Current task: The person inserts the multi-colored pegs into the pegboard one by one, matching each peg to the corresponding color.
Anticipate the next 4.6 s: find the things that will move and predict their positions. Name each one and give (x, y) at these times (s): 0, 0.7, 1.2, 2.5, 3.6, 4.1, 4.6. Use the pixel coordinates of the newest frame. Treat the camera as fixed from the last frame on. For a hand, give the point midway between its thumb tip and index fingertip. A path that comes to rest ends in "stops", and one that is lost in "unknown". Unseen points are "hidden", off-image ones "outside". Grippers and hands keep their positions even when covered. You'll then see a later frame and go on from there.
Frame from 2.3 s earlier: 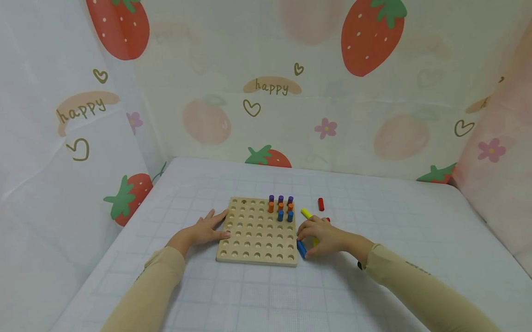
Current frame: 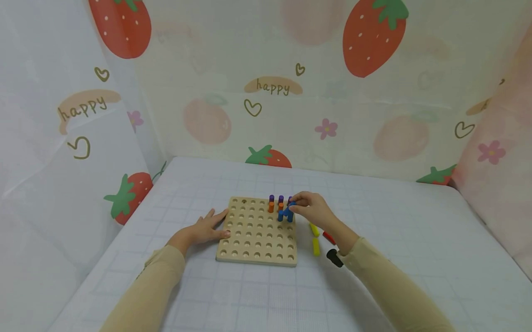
blue peg: (289, 208) (280, 207) (275, 212) (271, 214) stops
right hand: (285, 202) (278, 201) (273, 207) (270, 207) (308, 231) (308, 238) (308, 237)

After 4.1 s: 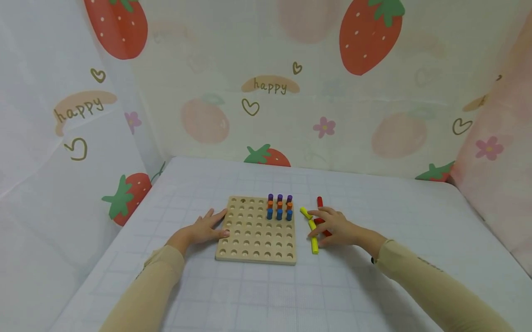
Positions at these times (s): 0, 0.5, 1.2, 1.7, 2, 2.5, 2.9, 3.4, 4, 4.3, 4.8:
yellow peg: (314, 245) (312, 243) (308, 223) (298, 218) (295, 220) (292, 222) stops
right hand: (306, 237) (307, 236) (302, 215) (293, 211) (290, 211) (287, 214) (285, 216) (283, 217) (305, 213) (307, 218) (305, 222)

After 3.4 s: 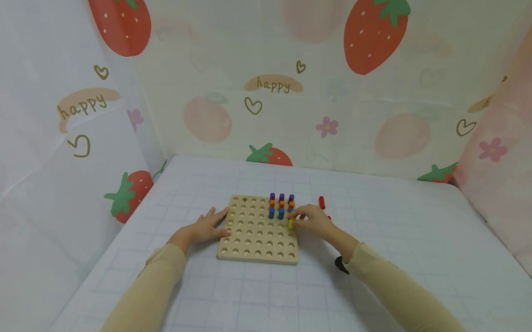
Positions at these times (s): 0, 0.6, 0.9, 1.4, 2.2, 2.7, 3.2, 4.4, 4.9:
yellow peg: (315, 227) (315, 227) (315, 227) (315, 227) (315, 227) (315, 217) (308, 205) (293, 205) (289, 211)
right hand: (285, 217) (307, 213) (309, 218) (307, 222) (305, 225) (306, 215) (299, 204) (291, 202) (286, 203)

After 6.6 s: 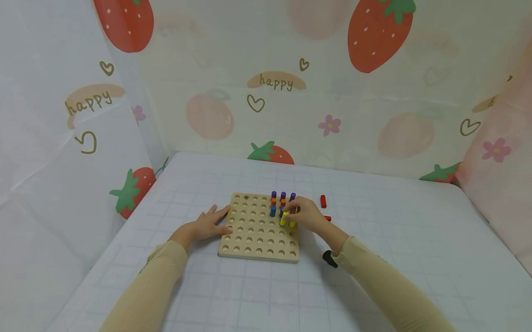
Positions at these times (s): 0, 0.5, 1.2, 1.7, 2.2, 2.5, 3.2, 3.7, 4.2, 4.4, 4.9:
yellow peg: (310, 211) (310, 211) (310, 211) (308, 210) (307, 209) (308, 205) (308, 202) (304, 200) (298, 203) (294, 204) (287, 208)
right hand: (279, 212) (281, 210) (307, 205) (306, 210) (305, 210) (306, 208) (307, 203) (303, 198) (297, 196) (293, 198) (287, 200)

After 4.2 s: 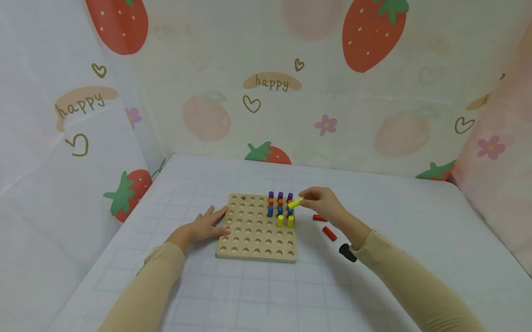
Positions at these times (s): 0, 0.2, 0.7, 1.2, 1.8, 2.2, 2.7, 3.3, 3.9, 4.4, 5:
yellow peg: (295, 203) (291, 205) (285, 208) (278, 213) (274, 217) (273, 219) stops
right hand: (294, 197) (290, 198) (284, 200) (276, 206) (271, 210) (269, 212) (268, 212) (280, 209) (313, 209) (320, 215) (318, 216)

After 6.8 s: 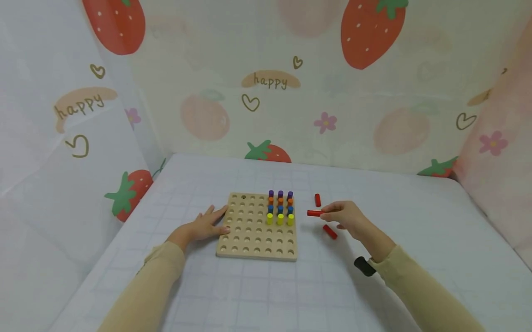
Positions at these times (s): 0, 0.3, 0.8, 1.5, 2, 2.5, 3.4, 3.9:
red peg: (314, 213) (307, 220) (299, 225) (294, 228) stops
right hand: (313, 211) (307, 215) (298, 220) (292, 222) (289, 221) (301, 215) (324, 224) (326, 231)

